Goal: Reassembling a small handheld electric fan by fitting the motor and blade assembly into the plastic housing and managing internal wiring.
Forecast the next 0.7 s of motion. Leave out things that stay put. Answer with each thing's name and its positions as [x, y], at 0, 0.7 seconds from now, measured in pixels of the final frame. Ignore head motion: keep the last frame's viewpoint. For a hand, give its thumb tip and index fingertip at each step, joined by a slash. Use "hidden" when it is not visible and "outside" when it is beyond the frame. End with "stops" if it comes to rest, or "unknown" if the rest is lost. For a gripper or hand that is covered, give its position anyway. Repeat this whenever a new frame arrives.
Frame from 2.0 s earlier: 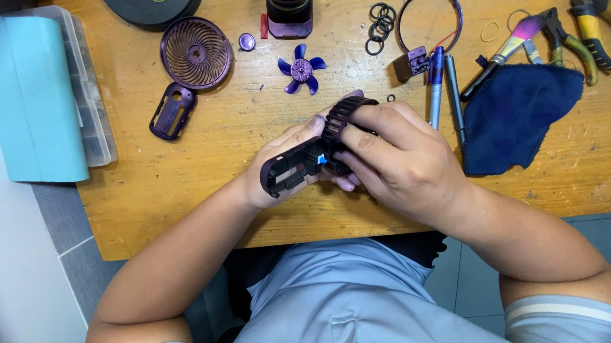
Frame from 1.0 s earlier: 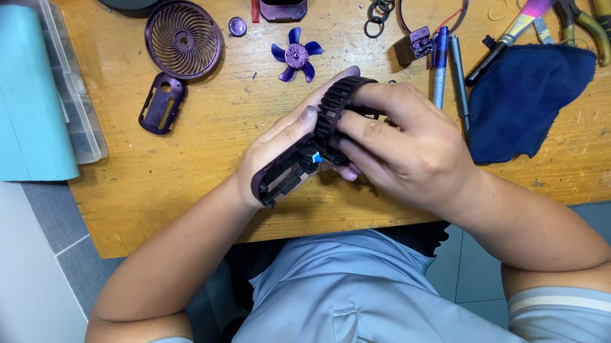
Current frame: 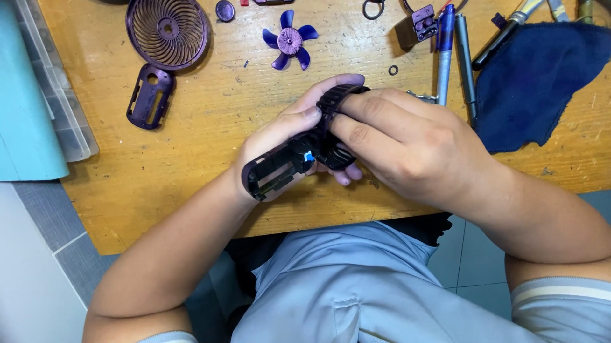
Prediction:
left hand: [321, 110]/[357, 80] [307, 127]/[352, 67]
right hand: [335, 139]/[331, 116] [346, 148]/[338, 113]

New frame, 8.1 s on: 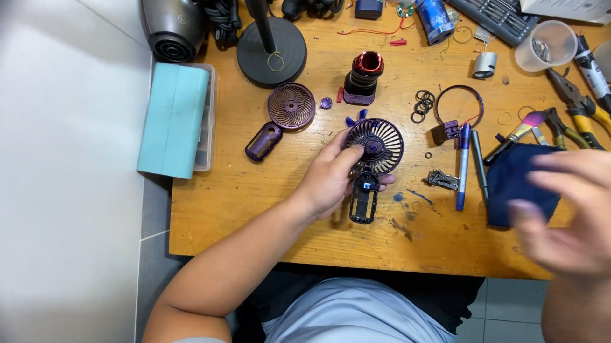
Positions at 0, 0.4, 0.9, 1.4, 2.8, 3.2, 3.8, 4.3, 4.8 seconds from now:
left hand: [363, 146]/[370, 138] [364, 148]/[367, 119] [360, 157]/[363, 124] [359, 162]/[361, 126] [365, 156]/[362, 124] [366, 157]/[361, 124] [364, 167]/[363, 127] stops
right hand: [515, 200]/[534, 172] [377, 191]/[388, 146] [373, 195]/[388, 147] [371, 192]/[373, 160] [377, 190]/[370, 162] [378, 193]/[373, 164] [373, 194]/[372, 168] stops

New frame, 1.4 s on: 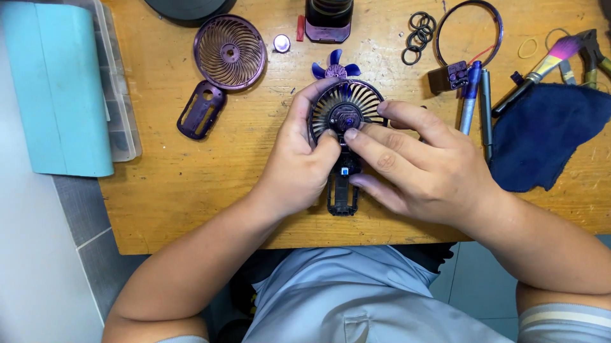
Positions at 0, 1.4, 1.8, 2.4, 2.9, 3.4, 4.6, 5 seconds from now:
dark purple fan housing with motor and handle: [346, 136] [350, 129] [351, 129] [351, 130] [351, 132] [349, 133] [349, 137] [356, 152]
left hand: [334, 132]/[335, 80] [342, 124]/[337, 76] [343, 125]/[335, 77] [342, 136]/[338, 80] [341, 136]/[338, 78] [340, 141]/[341, 81] [346, 136]/[339, 96] [349, 160]/[370, 109]
right hand: [351, 175]/[352, 135] [358, 170]/[349, 136] [360, 173]/[353, 137] [355, 173]/[351, 141] [354, 173]/[353, 141] [351, 176]/[354, 143] [407, 125]/[403, 116] [372, 168]/[367, 146]

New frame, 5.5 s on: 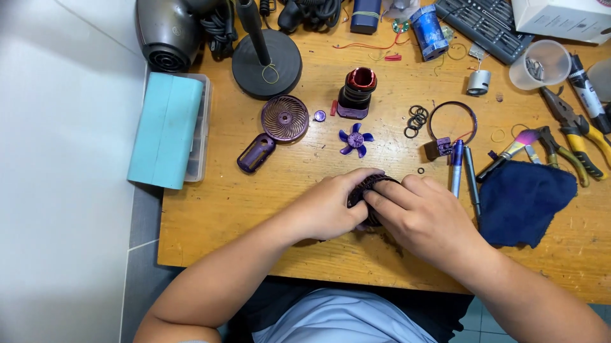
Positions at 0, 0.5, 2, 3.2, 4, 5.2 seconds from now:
left hand: [365, 204]/[382, 170] [362, 209]/[380, 173] [361, 215]/[375, 176] [362, 174]/[389, 167] [363, 170]/[387, 169] [367, 175]/[391, 164]
right hand: [376, 207]/[369, 192] [382, 209]/[367, 199] [380, 214]/[362, 199] [373, 201]/[375, 183] [374, 207]/[380, 177] [374, 198]/[378, 187]

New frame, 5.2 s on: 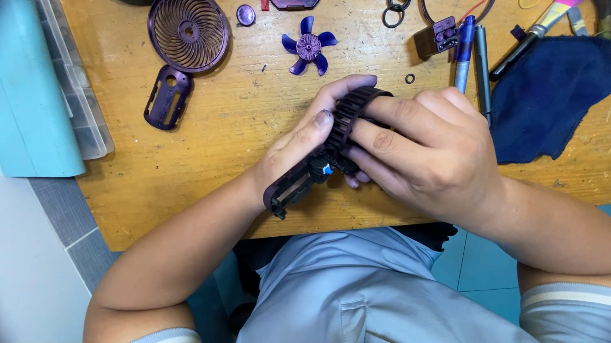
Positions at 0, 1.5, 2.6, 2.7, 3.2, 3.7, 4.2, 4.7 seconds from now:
dark purple fan housing with motor and handle: [331, 149] [327, 134] [334, 123] stops
left hand: [327, 117]/[367, 81] [318, 125]/[332, 71] [311, 120]/[292, 71] [316, 125]/[309, 101] [332, 152]/[313, 131] [333, 152]/[317, 127] stops
right hand: [344, 145]/[349, 126] [334, 193]/[340, 131] [365, 128]/[339, 122] stops

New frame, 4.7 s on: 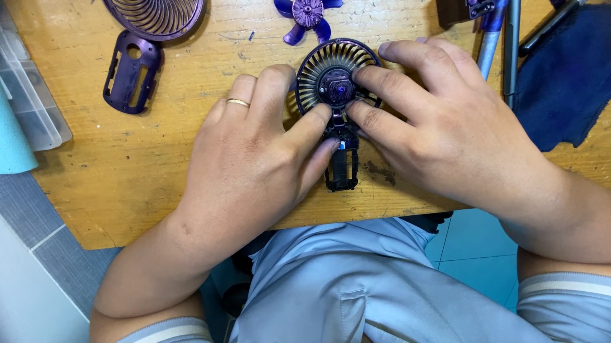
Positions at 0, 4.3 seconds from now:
left hand: [334, 142]/[317, 113] [244, 60]/[262, 61]

